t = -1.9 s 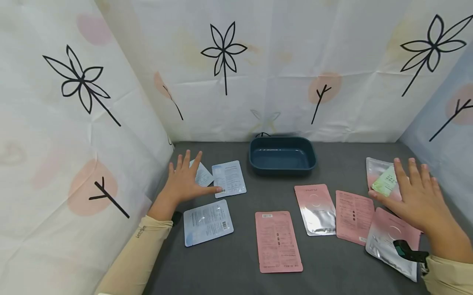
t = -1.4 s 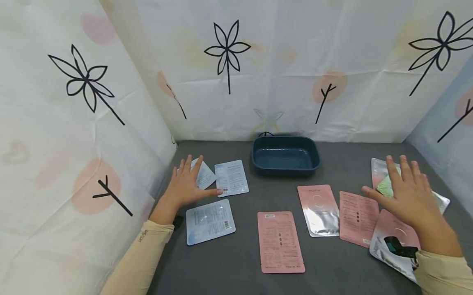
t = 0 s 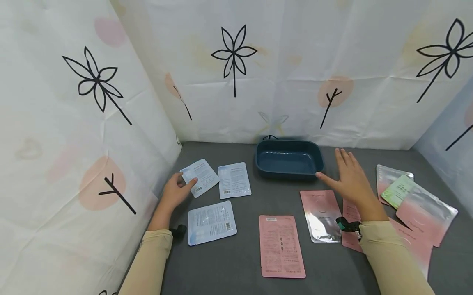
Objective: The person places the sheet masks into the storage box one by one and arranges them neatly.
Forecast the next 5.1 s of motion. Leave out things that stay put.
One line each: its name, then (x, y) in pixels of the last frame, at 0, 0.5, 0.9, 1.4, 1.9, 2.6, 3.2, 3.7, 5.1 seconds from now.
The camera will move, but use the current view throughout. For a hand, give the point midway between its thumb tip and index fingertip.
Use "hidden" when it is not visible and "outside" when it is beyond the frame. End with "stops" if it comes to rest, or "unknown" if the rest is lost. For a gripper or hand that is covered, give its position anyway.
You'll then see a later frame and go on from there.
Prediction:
light blue sheet mask packet: (200, 178) (200, 178) (200, 178) (200, 176) (201, 176) (207, 175) (223, 159) (243, 152) (266, 157)
left hand: (186, 176) (184, 171) (186, 169) (188, 173) (188, 173) (190, 168) (206, 154) (227, 151) (254, 160)
right hand: (328, 162) (315, 157) (309, 157) unknown

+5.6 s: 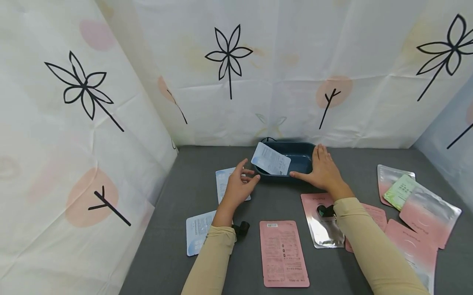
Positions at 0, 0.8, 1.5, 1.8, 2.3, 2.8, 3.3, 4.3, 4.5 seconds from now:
light blue sheet mask packet: (228, 184) (228, 184) (228, 184) (228, 184) (228, 184) (232, 185) (232, 186) (238, 184) (238, 184)
left hand: (253, 167) (259, 168) (232, 167) (217, 174) (222, 178) (222, 179) (224, 181) (227, 174) (227, 174)

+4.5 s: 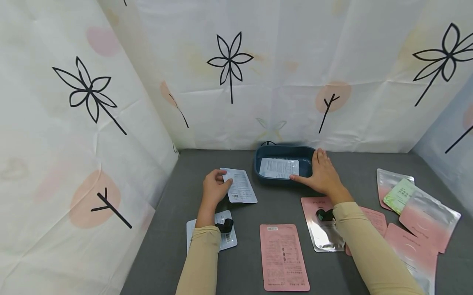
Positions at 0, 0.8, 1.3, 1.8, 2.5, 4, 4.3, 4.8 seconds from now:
light blue sheet mask packet: (239, 186) (240, 186) (239, 186) (240, 183) (241, 178) (244, 174) (245, 172) (244, 169)
left hand: (228, 177) (227, 176) (225, 176) (229, 171) (231, 167) stops

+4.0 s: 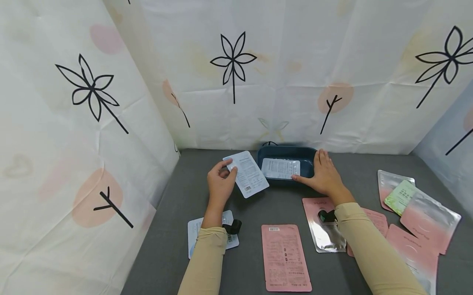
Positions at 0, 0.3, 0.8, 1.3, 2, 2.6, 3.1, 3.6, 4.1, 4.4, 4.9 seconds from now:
light blue sheet mask packet: (246, 174) (248, 172) (247, 169) (255, 166) (269, 166) (269, 166) (270, 166) (275, 167) (276, 168) (275, 167) (273, 164)
left hand: (233, 164) (234, 164) (234, 164) (243, 166) (253, 170) (258, 172) (262, 177) (272, 180) (276, 181) (278, 186) (261, 178)

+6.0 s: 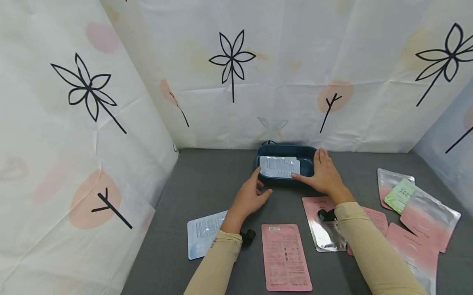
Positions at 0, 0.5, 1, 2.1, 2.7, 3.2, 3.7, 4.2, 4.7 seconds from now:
light blue sheet mask packet: (211, 234) (211, 234) (211, 234) (218, 242) (223, 244) (228, 231) (236, 220) (243, 204) (251, 191)
left hand: (266, 178) (260, 177) (234, 190) (220, 231) (222, 231) (224, 217) (229, 206) (233, 193) (241, 184)

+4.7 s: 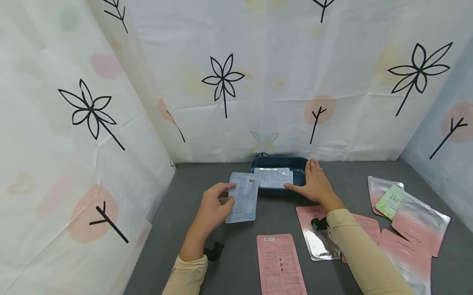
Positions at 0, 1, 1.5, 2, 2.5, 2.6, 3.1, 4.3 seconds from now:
light blue sheet mask packet: (242, 197) (251, 172) (241, 172) (238, 172) (239, 173) (240, 173) (246, 174) (271, 177)
left hand: (234, 193) (241, 171) (231, 172) (230, 175) (231, 176) (231, 176) (239, 176) (247, 183)

